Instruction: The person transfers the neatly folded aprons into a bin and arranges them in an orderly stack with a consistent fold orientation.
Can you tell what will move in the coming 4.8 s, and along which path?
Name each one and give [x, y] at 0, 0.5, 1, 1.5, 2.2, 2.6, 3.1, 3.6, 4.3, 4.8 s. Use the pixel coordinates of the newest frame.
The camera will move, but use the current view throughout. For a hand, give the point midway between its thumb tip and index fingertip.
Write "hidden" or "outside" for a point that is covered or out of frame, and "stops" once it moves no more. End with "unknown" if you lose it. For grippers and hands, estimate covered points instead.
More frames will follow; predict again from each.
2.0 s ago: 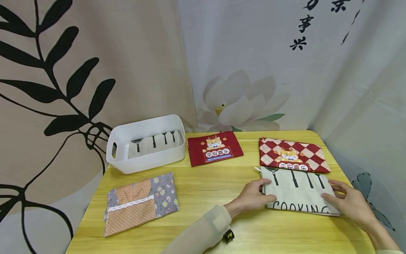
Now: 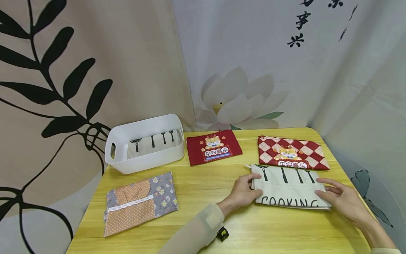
folded white apron with utensil and COOKING print: [289, 187] [286, 185] [283, 184] [276, 179] [267, 173] [261, 169] [252, 163] [242, 158] [230, 152] [221, 148]
left hand: [259, 185] [255, 183] [250, 179] [244, 175] [234, 170] [228, 166] [218, 161] [208, 156] [196, 152] [187, 148]
right hand: [312, 183] [310, 182] [307, 180] [303, 176] [294, 169] [288, 165] [278, 159] [268, 152] [256, 145] [247, 140]

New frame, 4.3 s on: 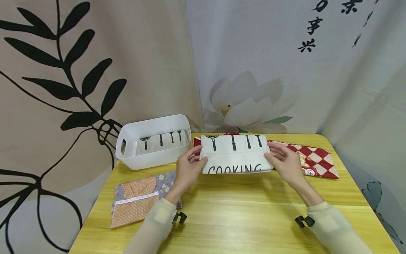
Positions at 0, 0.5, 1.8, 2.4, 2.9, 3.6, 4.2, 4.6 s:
folded white apron with utensil and COOKING print: [235, 154] [227, 150] [203, 142] [193, 141] [185, 140] [177, 135] [170, 133] [169, 133]
left hand: [201, 152] [193, 148] [168, 143] [159, 144] [152, 142] [144, 139] [138, 137] [137, 135]
right hand: [262, 148] [253, 143] [228, 134] [218, 131] [210, 129] [200, 123] [194, 121] [191, 120]

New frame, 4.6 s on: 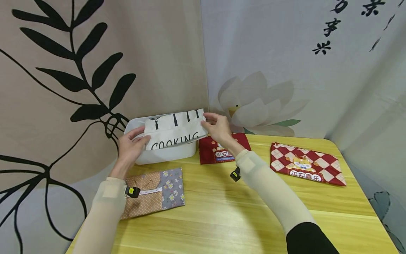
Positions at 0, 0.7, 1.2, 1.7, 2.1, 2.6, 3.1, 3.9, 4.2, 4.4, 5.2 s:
folded white apron with utensil and COOKING print: [175, 130] [171, 129] [167, 129] [164, 130] [162, 130] [160, 131] [159, 132] [158, 133] [159, 134] [160, 137] [163, 141]
left hand: [144, 131] [141, 129] [138, 130] [135, 130] [133, 130] [132, 131] [130, 130] [128, 131] [129, 131] [129, 129] [133, 128]
right hand: [198, 118] [194, 117] [190, 118] [186, 119] [184, 121] [183, 122] [181, 124] stops

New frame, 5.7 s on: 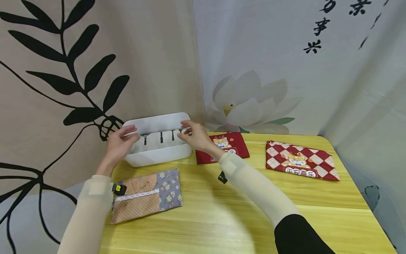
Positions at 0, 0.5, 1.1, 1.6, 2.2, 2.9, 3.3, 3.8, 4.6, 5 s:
left hand: [134, 130] [137, 136] [133, 155] [128, 172] [121, 185] [119, 190] stops
right hand: [175, 129] [180, 136] [179, 153] [176, 167] [176, 177] [174, 184] stops

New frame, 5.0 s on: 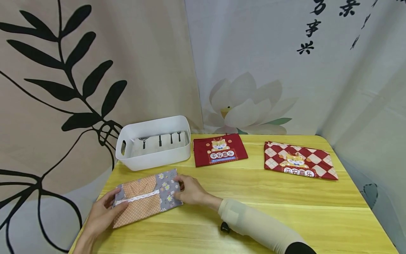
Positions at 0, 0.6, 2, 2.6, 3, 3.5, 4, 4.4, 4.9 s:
folded orange dotted and purple floral apron: [147, 197] [149, 197] [151, 196] [154, 196] [156, 193] [158, 187] [159, 182] [160, 177] [162, 169]
left hand: [121, 192] [121, 193] [124, 194] [126, 193] [127, 190] [127, 185] [126, 181] [127, 177] [129, 167]
right hand: [171, 187] [171, 186] [173, 184] [174, 183] [178, 180] [183, 174] [186, 169] [187, 165] [189, 157]

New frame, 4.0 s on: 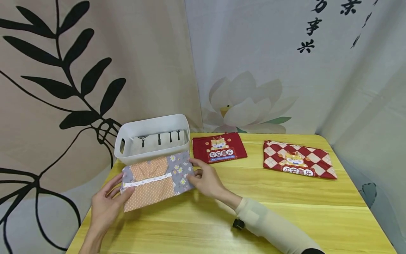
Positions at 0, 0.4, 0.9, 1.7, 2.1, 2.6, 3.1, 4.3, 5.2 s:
folded orange dotted and purple floral apron: [158, 181] [159, 176] [161, 167] [164, 154] [163, 150] [161, 145] [160, 141] [158, 136] [157, 132]
left hand: [125, 180] [126, 176] [128, 166] [131, 151] [130, 146] [130, 141] [129, 137] [128, 132] [128, 128]
right hand: [185, 168] [186, 164] [188, 155] [190, 145] [189, 140] [187, 135] [185, 132] [182, 126] [178, 123]

